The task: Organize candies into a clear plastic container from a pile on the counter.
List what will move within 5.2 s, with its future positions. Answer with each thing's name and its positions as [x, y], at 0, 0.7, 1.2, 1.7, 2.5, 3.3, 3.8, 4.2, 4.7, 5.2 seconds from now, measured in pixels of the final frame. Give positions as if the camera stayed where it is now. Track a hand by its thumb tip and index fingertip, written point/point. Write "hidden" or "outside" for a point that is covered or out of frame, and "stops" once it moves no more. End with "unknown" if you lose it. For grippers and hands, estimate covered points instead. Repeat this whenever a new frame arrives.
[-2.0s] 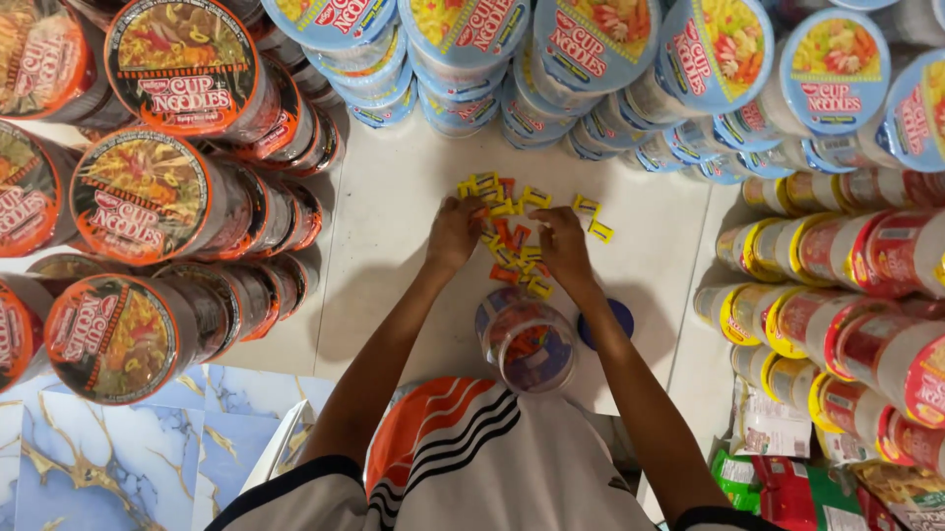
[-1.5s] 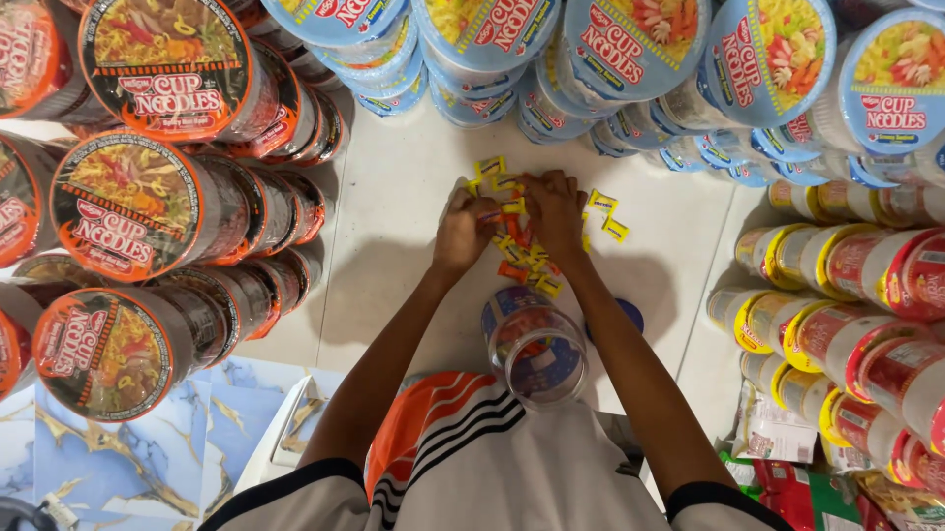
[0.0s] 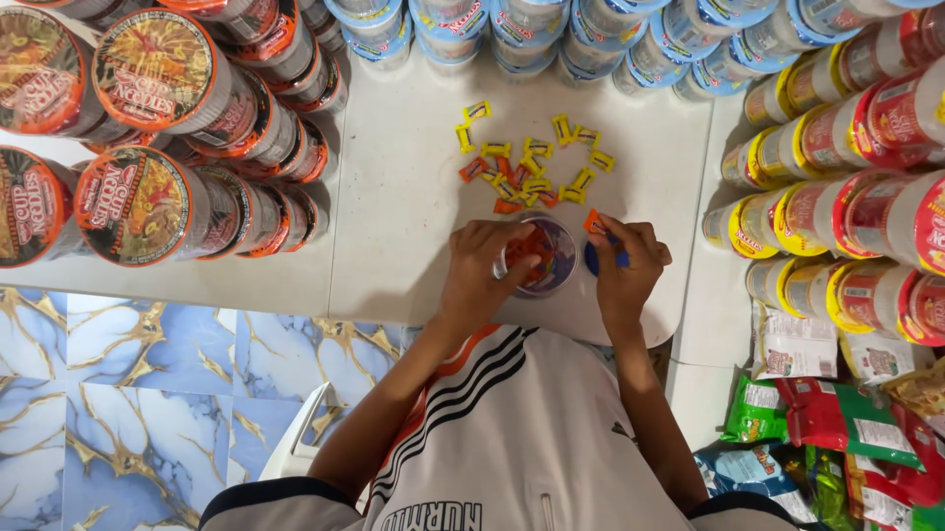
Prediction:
orange wrapped candy: [472, 170] [472, 170] [472, 170] [475, 164] [476, 165] [516, 201] hidden hidden hidden hidden
orange wrapped candy: [503, 167] [503, 167] [503, 167] [503, 167] [510, 158] [570, 167] [607, 241] hidden hidden hidden
left hand: [536, 262]/[528, 228] [500, 216]/[502, 202] [477, 189]/[476, 169] [478, 158]/[469, 142] [479, 157]/[473, 146] [508, 206]/[504, 183] [518, 257]/[525, 241] [490, 236]/[499, 222] [496, 192]/[500, 182] [508, 171]/[515, 148]
right hand: [590, 233]/[601, 217] [573, 239]/[582, 220] [574, 205]/[567, 183] [522, 155]/[522, 132] [522, 161]/[524, 144] [572, 169]/[568, 162] [605, 253]/[625, 223] [578, 285]/[609, 244] [586, 214]/[584, 195] [548, 155]/[542, 127]

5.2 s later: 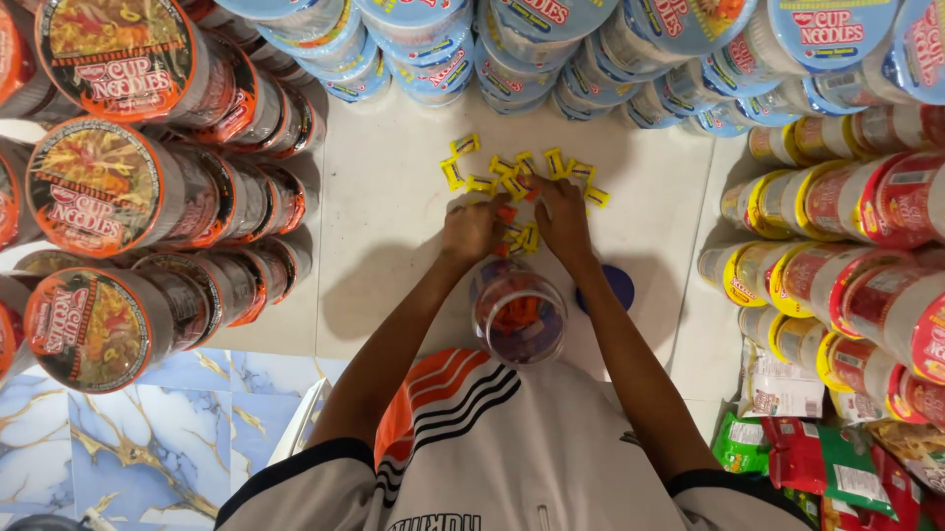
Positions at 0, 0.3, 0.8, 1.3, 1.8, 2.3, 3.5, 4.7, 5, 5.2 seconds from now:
orange wrapped candy: [505, 214] [509, 208] [485, 229] [529, 328] hidden hidden hidden hidden hidden hidden
orange wrapped candy: [529, 187] [533, 185] [569, 225] [598, 285] [578, 359] hidden hidden hidden hidden hidden
orange wrapped candy: [501, 251] [501, 251] [501, 251] [501, 251] [501, 251] [501, 251] [503, 214] hidden hidden hidden
yellow wrapped candy: hidden hidden [538, 240] [538, 240] [538, 240] [538, 240] [532, 214] [601, 393] [518, 424] hidden
left hand: [499, 223]/[507, 198] [503, 218]/[508, 199] [487, 248]/[483, 224] [528, 374]/[524, 350] [496, 377]/[499, 367] [469, 295]/[470, 280] [497, 224]/[491, 211] [499, 395]/[500, 380] [486, 363]/[488, 351] [478, 304]/[480, 296]
right hand: [541, 207]/[535, 179] [536, 204]/[531, 179] [574, 230]/[569, 219] [616, 302]/[616, 297] [600, 386]/[602, 380] [558, 304]/[557, 279] [517, 222]/[536, 199] [592, 408]/[599, 392] [549, 427]/[558, 407] [570, 381]/[582, 358]

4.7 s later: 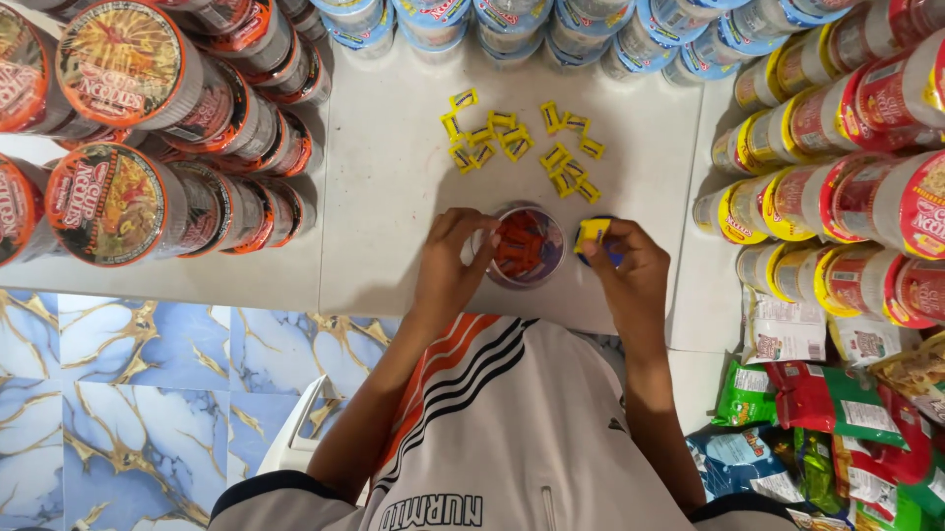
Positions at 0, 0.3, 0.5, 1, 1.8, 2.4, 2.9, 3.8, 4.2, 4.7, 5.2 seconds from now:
yellow wrapped candy: [592, 233] [515, 255] hidden hidden hidden hidden hidden hidden hidden hidden hidden
yellow wrapped candy: hidden hidden hidden hidden [464, 85] [465, 144] [470, 222] hidden hidden hidden hidden
yellow wrapped candy: hidden hidden hidden hidden [521, 127] [572, 167] [499, 261] hidden hidden hidden hidden
yellow wrapped candy: [552, 117] [552, 117] [552, 117] [552, 117] [552, 117] [552, 117] [552, 117] [552, 117] [552, 117] [550, 119] [580, 161]
left hand: [497, 239]/[497, 223] [483, 215]/[485, 202] [474, 180]/[477, 171] [472, 103]/[473, 88] [466, 92]/[466, 84] [470, 157]/[475, 142] [476, 232]/[468, 207] [486, 177]/[490, 169] [479, 135]/[481, 118] [482, 136]/[480, 116] [486, 143]/[479, 127]
right hand: [584, 244]/[590, 232] [544, 256]/[551, 231] [562, 217]/[571, 189] [521, 124]/[522, 110] [522, 138]/[524, 119] [565, 176]/[577, 163] [536, 268]/[558, 232] [584, 177]/[576, 174] [546, 119]/[549, 106] [542, 117]/[556, 105] [574, 160]/[581, 149]

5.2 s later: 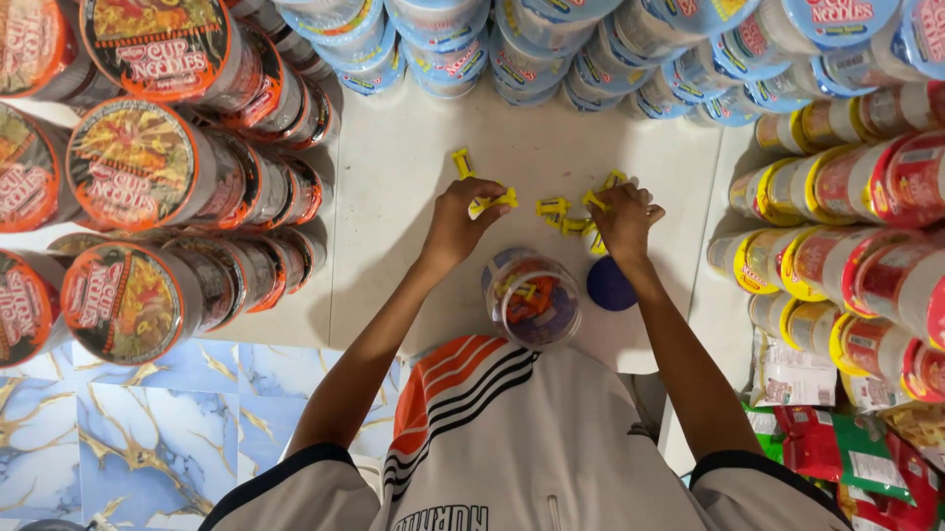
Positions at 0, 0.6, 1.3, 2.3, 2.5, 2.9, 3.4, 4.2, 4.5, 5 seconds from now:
yellow wrapped candy: [496, 202] [522, 330] hidden hidden hidden hidden hidden hidden hidden hidden
yellow wrapped candy: [595, 202] [624, 299] hidden hidden hidden hidden hidden hidden hidden hidden
yellow wrapped candy: hidden [501, 198] [501, 198] [501, 198] [503, 192] [504, 202] [504, 219] [531, 329] hidden hidden
yellow wrapped candy: hidden [553, 204] [553, 204] [553, 204] [553, 204] [541, 209] [569, 217] [588, 309] hidden hidden
left hand: [506, 208]/[499, 191] [537, 359]/[535, 337] [521, 361]/[528, 356] [486, 212]/[487, 200] [496, 202]/[495, 186] [505, 206]/[498, 186] [507, 235]/[501, 214] [535, 402]/[536, 391] [527, 392]/[530, 383] [484, 268]/[488, 257]
right hand: [591, 210]/[599, 200] [620, 334]/[633, 319] [554, 371]/[563, 341] [573, 229]/[584, 198] [559, 217]/[567, 185] [537, 210]/[541, 189] [570, 230]/[579, 210] [589, 384]/[608, 369] [557, 383]/[583, 351] [612, 266]/[621, 252]

